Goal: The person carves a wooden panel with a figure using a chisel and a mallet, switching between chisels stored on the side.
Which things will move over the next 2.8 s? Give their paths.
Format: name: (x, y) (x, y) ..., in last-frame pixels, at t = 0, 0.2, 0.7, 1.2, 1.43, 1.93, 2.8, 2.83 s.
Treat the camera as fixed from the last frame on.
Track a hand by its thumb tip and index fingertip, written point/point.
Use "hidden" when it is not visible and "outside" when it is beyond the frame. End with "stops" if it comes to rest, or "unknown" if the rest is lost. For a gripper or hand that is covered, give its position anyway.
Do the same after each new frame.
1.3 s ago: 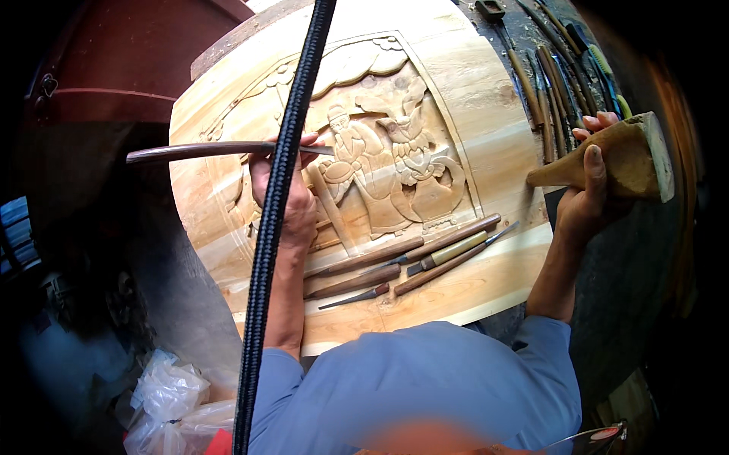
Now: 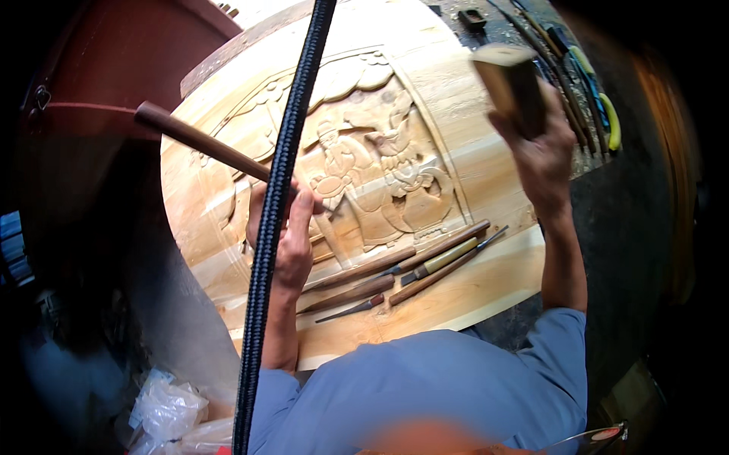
wooden mallet: (516, 93) (475, 76) (441, 89) (468, 109) stops
long chisel with brown wooden handle: (228, 156) (289, 150) (412, 241) (480, 209) (578, 137) (573, 120) hidden hidden
left hand: (300, 194)/(291, 183) (323, 227)/(319, 217) (364, 281)/(367, 269) (404, 226)/(408, 204) (387, 237)/(380, 211) (343, 285)/(343, 276) (366, 331)/(362, 326) (365, 332)/(361, 328)
right hand: (489, 114)/(520, 72) (455, 86)/(486, 45) (435, 93)/(452, 61) (489, 216)/(500, 201) (574, 154)/(579, 149) (569, 140)/(572, 139) (567, 116)/(566, 106) (566, 116)/(565, 107)

